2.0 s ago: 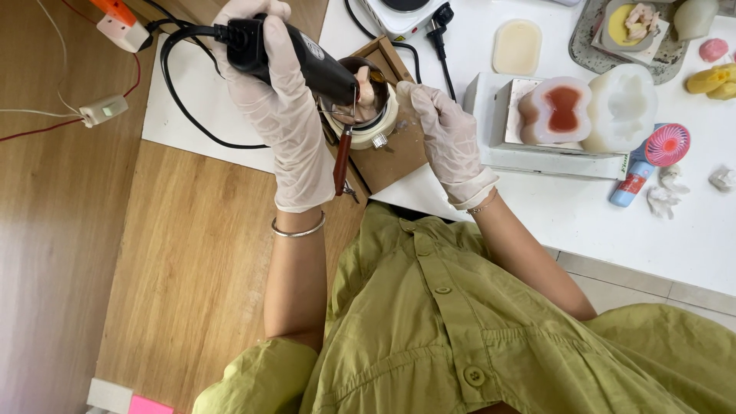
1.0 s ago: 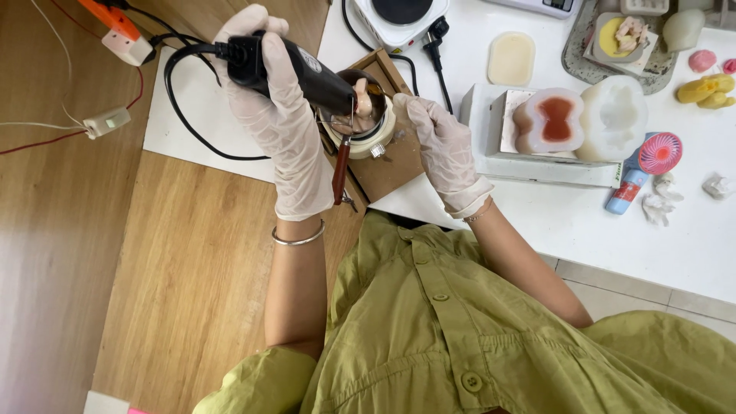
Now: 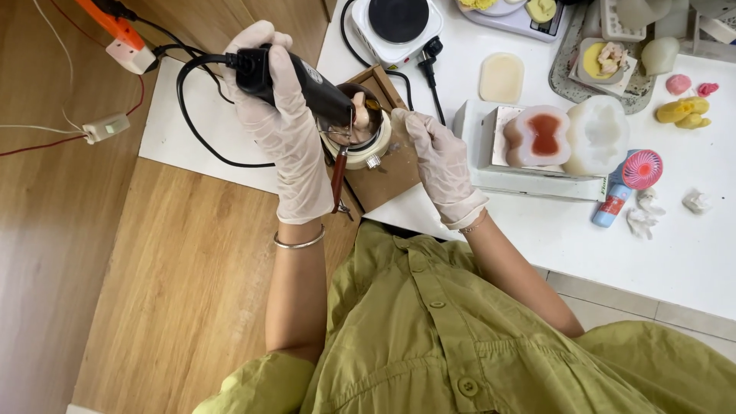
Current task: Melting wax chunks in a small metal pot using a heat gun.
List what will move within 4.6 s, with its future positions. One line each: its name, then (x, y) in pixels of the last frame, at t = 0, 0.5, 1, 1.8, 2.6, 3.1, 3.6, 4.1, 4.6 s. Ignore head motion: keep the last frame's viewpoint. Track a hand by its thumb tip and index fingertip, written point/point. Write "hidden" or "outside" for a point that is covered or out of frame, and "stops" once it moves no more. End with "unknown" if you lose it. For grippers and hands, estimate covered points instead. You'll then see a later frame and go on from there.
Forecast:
left hand: (279, 51)/(268, 38) (278, 36)/(268, 28) (279, 35)/(272, 31) (276, 39)/(269, 30) (272, 37)/(263, 30) (273, 31)/(263, 23) (268, 42)/(263, 35) (273, 48)/(269, 39) (272, 51)/(265, 41)

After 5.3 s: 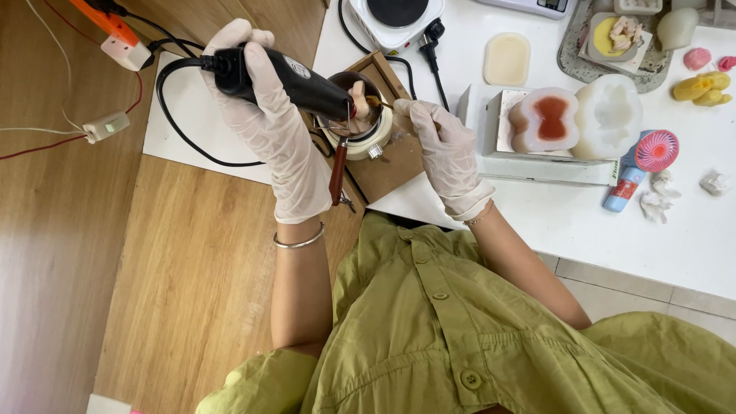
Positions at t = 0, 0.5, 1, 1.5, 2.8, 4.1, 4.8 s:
thin metal stirring spoon: (385, 103) (383, 105) (377, 116) (376, 125) (384, 107) (377, 115) (374, 117)
left hand: (255, 48)/(247, 39) (248, 46)/(243, 38) (245, 49)/(239, 36) (249, 47)/(242, 38) (260, 44)/(254, 36) (248, 47)/(240, 38) (270, 46)/(259, 39)
right hand: (414, 110)/(402, 105) (405, 117)/(397, 112) (385, 151)/(380, 125) (381, 158)/(376, 135) (404, 134)/(402, 127) (396, 139)/(398, 138) (385, 145)/(382, 126)

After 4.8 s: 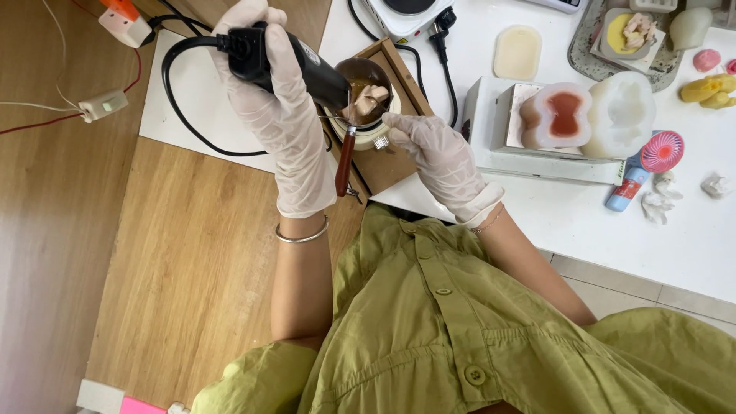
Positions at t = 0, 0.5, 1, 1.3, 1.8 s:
left hand: (277, 29)/(264, 22) (286, 27)/(274, 13) (271, 32)/(256, 18) (267, 36)/(251, 21) (266, 41)/(250, 26)

